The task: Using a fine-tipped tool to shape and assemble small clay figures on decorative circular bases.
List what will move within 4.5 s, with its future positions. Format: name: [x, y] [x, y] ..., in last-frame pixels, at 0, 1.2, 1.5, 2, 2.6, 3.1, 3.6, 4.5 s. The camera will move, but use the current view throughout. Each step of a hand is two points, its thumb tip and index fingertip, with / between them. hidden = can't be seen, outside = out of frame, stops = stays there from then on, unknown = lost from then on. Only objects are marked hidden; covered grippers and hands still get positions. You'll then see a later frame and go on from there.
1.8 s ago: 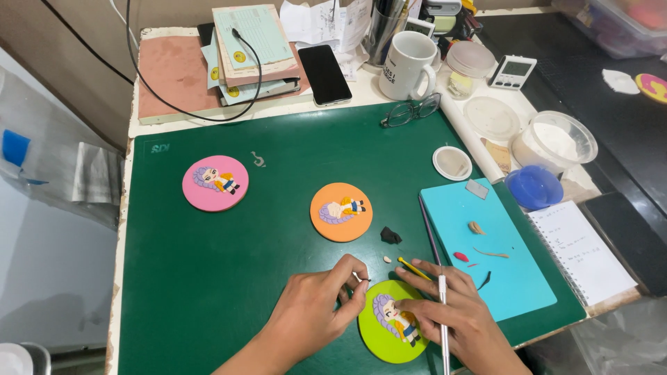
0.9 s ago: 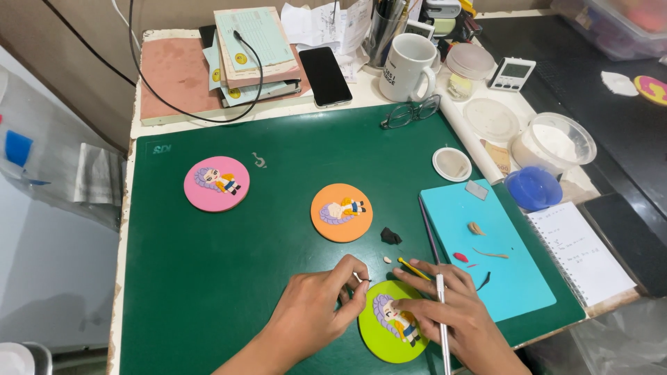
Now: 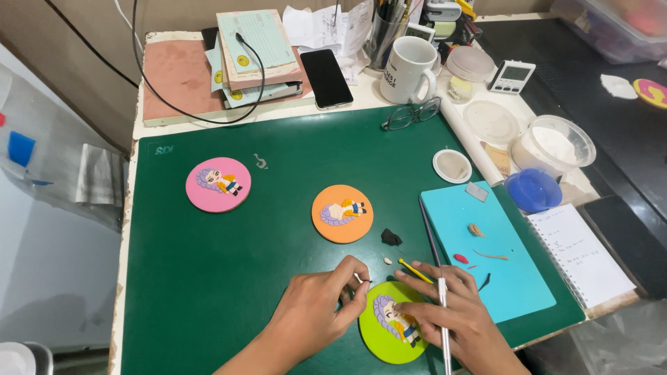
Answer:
silver craft knife: [444, 320] [430, 311] [435, 307] [433, 307] [427, 309] [425, 310] [427, 312] [437, 308]
left hand: [365, 291]/[362, 281] [379, 299]/[379, 298] [378, 297]/[376, 295] [377, 300]/[375, 299] [382, 304]/[383, 302] [378, 307]/[379, 306] [382, 299]/[374, 302] [381, 311]/[397, 284]
right hand: [411, 315]/[398, 309] [390, 300]/[388, 300] [398, 296]/[397, 301] [395, 297]/[394, 301] [393, 299]/[390, 302] [391, 301]/[385, 303] [391, 301]/[390, 304] [403, 287]/[395, 282]

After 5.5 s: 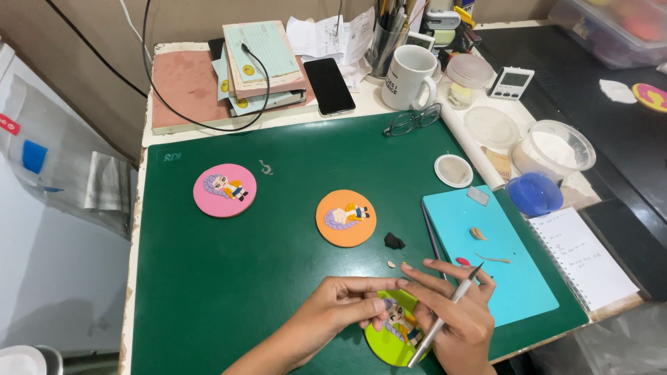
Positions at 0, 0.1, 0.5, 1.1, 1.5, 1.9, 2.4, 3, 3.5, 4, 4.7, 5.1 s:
silver craft knife: [444, 315] [446, 312] [447, 312] [447, 313] [446, 310] [452, 317] [447, 325] [446, 328] [443, 330] [455, 330] [441, 327] [443, 328]
left hand: [388, 306]/[404, 283] [386, 305]/[401, 280] [384, 302]/[400, 282] [384, 302]/[399, 280] [385, 302]/[400, 278] [378, 291]/[391, 274] [369, 270]/[368, 269] stops
right hand: [422, 292]/[401, 282] [423, 288]/[405, 280] [420, 288]/[405, 280] [423, 290]/[406, 278] [421, 288]/[405, 278] [425, 298]/[407, 289] [415, 326]/[397, 319] [416, 327]/[401, 323] [412, 329]/[401, 321] [424, 323]/[408, 313] [418, 322]/[399, 317] [419, 322]/[399, 316]

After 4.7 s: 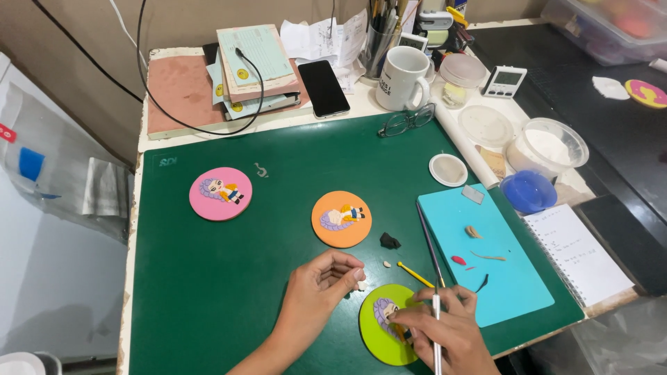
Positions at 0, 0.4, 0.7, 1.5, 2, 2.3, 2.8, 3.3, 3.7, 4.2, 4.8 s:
silver craft knife: [437, 327] [438, 328] [437, 328] [457, 320] [455, 319] [459, 302] [473, 313] [456, 321] [456, 321] [458, 322] [451, 324]
yellow sculpting tool: [417, 276] [417, 276] [417, 276] [417, 276] [417, 276] [418, 278] [451, 302] [437, 316] [435, 316] [439, 319] [429, 322]
left hand: [363, 274]/[364, 270] [364, 273]/[364, 271] [363, 274]/[365, 272] [361, 278]/[367, 273] [382, 304]/[386, 271] outside/[394, 285] outside/[395, 287] outside/[394, 297] stops
right hand: [413, 322]/[395, 318] [415, 322]/[395, 316] [415, 320]/[392, 313] [425, 309]/[414, 299] [426, 307]/[415, 294] [431, 302]/[438, 286] [442, 304]/[435, 305] [425, 320]/[422, 315] [424, 319]/[422, 315] [426, 320]/[423, 316] [417, 327]/[415, 319]

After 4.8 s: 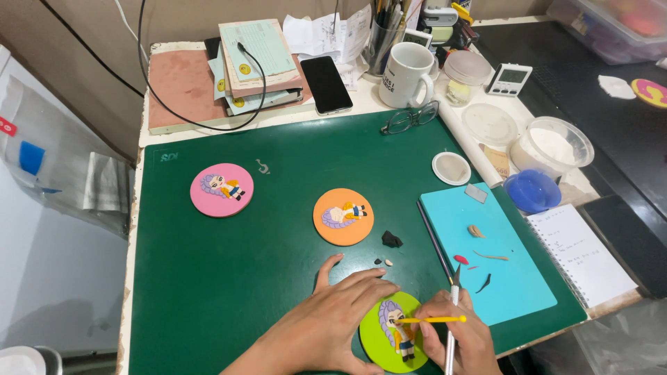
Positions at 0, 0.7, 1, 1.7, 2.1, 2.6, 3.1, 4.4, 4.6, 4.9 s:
silver craft knife: [452, 322] [461, 321] [457, 321] [463, 288] [430, 307] [382, 307] [421, 294] [410, 295] stops
yellow sculpting tool: [431, 320] [443, 317] [439, 317] [442, 260] [422, 252] stops
small white clay piece: [363, 283] [363, 283] [363, 283] [363, 283] [361, 279] [339, 243] [356, 263] [366, 276] stops
left hand: outside/[396, 295] outside/[396, 296] outside/[397, 295] [356, 283]/[357, 270] [359, 280]/[357, 279] [336, 251]/[331, 246] [354, 271]/[351, 264] [366, 276]/[368, 271] [365, 277]/[371, 272] [370, 280]/[364, 282]
right hand: [419, 324]/[417, 317] [428, 318]/[426, 314] [427, 318]/[423, 317] [439, 277]/[449, 276] [392, 296]/[393, 285] [372, 298]/[347, 290] [391, 284]/[387, 281] [383, 281]/[369, 272] [371, 283]/[370, 273] [372, 281]/[368, 274]

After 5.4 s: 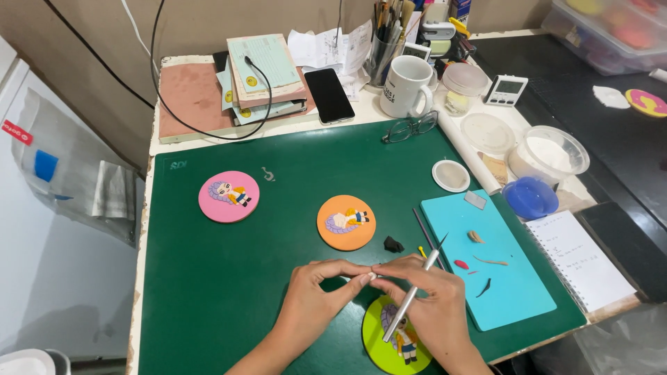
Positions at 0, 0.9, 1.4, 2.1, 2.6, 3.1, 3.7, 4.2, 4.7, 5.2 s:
silver craft knife: [413, 292] [412, 291] [420, 290] [417, 293] [419, 292] [423, 291] [420, 295] [441, 311] [452, 328] [449, 329]
right hand: [370, 287]/[373, 268] [370, 288]/[372, 273] [381, 281]/[380, 270] [380, 280]/[380, 275] [380, 282]/[381, 274] [385, 280]/[389, 277] [383, 285]/[384, 276] [403, 301]/[402, 290] [412, 328]/[411, 318] [408, 329]/[408, 319]

